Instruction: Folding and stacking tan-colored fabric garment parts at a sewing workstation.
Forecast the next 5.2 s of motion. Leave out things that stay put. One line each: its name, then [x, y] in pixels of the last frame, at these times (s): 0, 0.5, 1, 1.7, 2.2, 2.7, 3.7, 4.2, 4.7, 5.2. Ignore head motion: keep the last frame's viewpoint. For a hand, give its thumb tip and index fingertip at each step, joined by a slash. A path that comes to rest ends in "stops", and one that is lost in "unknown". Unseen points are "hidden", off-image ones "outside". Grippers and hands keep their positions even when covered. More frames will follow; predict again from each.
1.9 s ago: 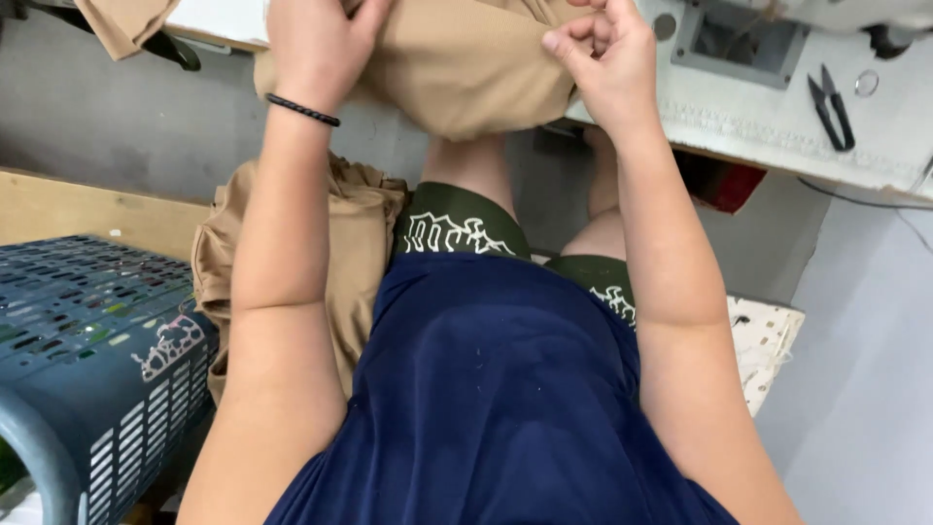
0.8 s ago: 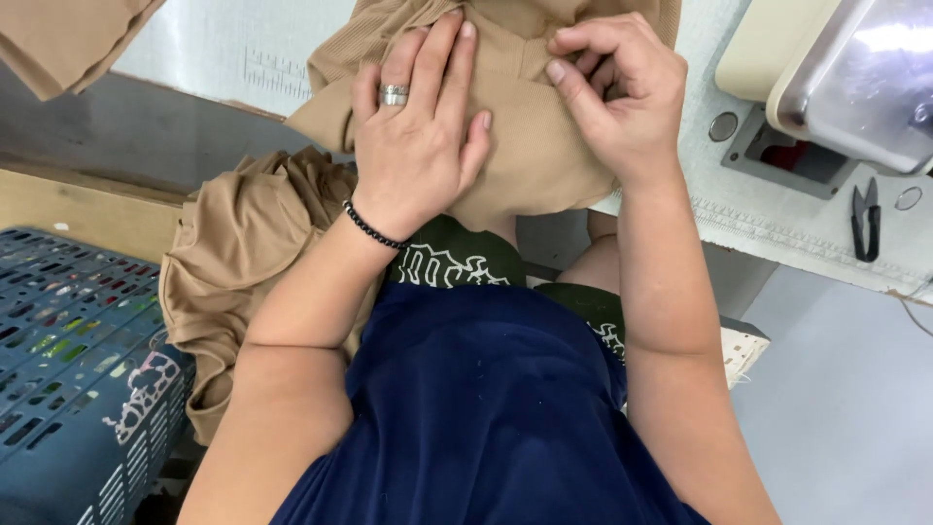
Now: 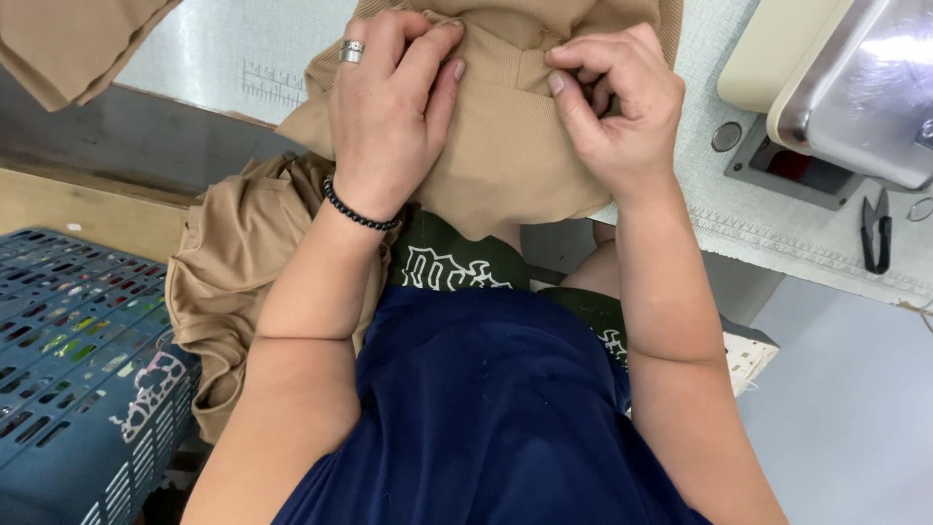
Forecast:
tan fabric garment: [496, 90] [498, 126] [496, 110] [457, 43] outside [450, 0] [485, 29] [491, 29] [497, 25] [500, 23]
left hand: [453, 55]/[450, 27] [505, 150]/[469, 75] [563, 202]/[541, 117] [414, 83]/[437, 33] [377, 39]/outside [498, 103]/outside [471, 144]/outside [478, 144]/outside [494, 131]/outside [497, 142]/outside
right hand: [556, 66]/[558, 61] outside unknown

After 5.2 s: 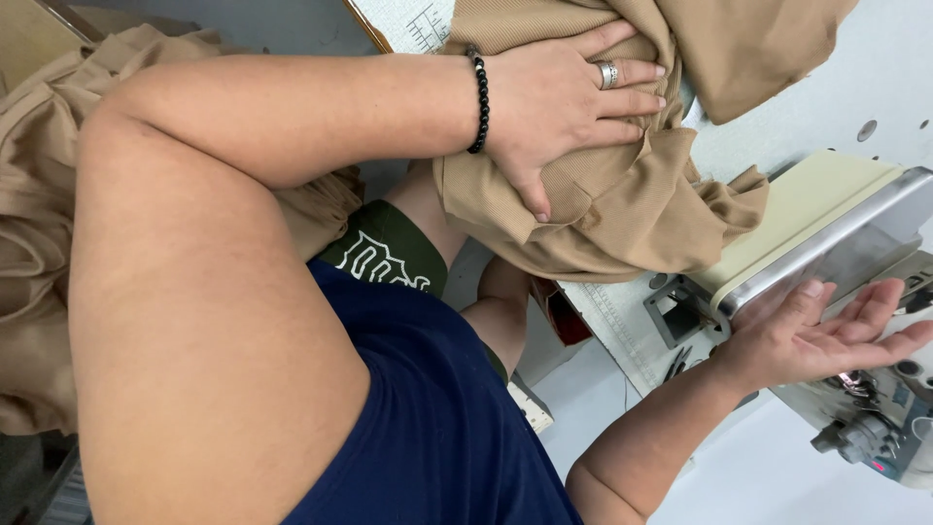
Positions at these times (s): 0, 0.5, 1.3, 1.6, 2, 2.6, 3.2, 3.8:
left hand: [546, 226]/[650, 127] [550, 223]/[650, 129] [554, 227]/[652, 128] [554, 219]/[648, 137] [549, 227]/[643, 143] [543, 232]/[641, 145] [540, 234]/[641, 144] [535, 233]/[630, 146]
right hand: [823, 282]/[925, 333] [823, 278]/[923, 332] [826, 278]/[929, 333] [823, 286]/[885, 312] [811, 291]/[851, 308] [816, 299]/[800, 286] [814, 300]/[779, 319] [824, 296]/[843, 286]

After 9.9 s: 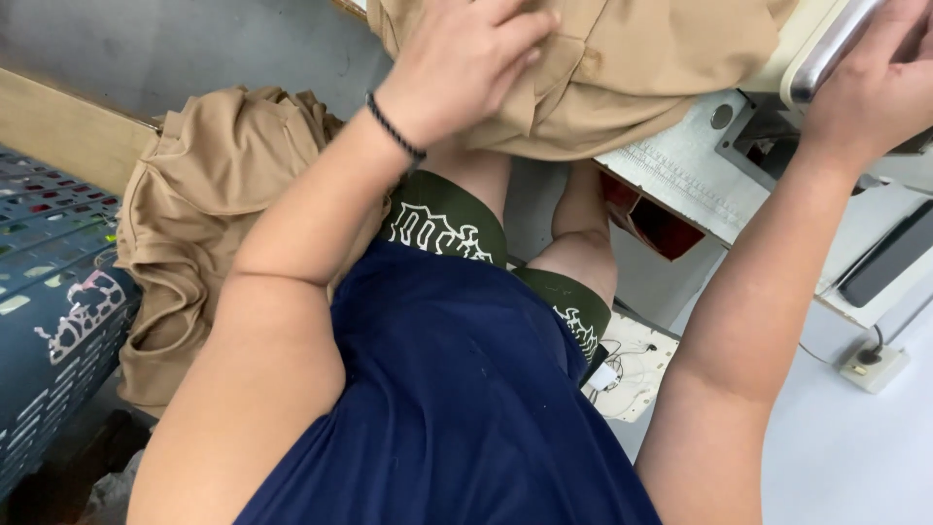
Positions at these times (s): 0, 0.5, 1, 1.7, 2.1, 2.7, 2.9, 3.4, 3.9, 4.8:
tan fabric garment: [583, 36] [582, 37] outside outside [565, 31] [571, 26] [579, 23] [575, 26] [573, 20] [567, 33]
left hand: [522, 53]/[547, 28] [542, 79]/outside [536, 81]/outside [532, 81]/outside [526, 89]/outside [542, 86]/outside [550, 65]/[542, 4] [529, 137]/[517, 80] [483, 116]/[506, 77] [532, 93]/outside
right hand: outside/[889, 20] outside/[889, 44] outside outside/[893, 4] outside/[883, 55] outside outside outside stops

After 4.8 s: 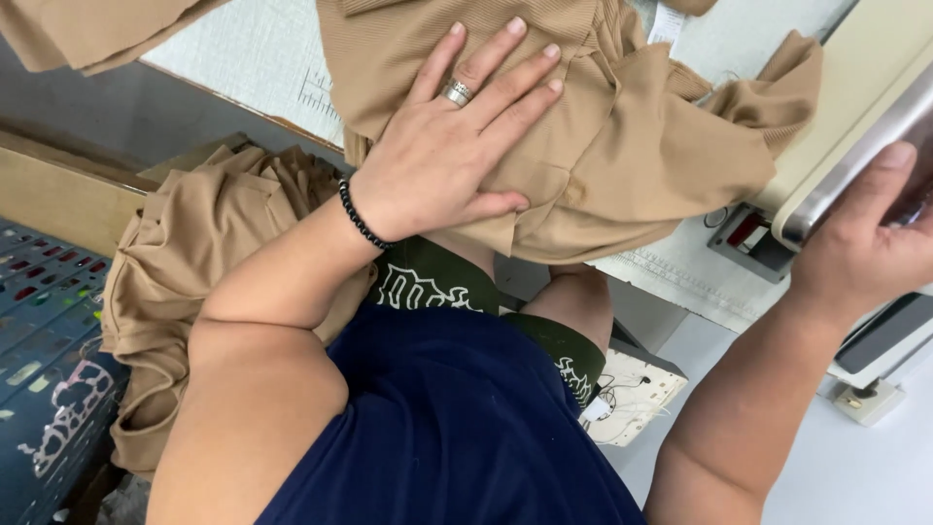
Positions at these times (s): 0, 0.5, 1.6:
tan fabric garment: [561, 117] [543, 117] [516, 102]
left hand: [519, 211]/[562, 83] [475, 183]/[555, 73] [482, 193]/[539, 95]

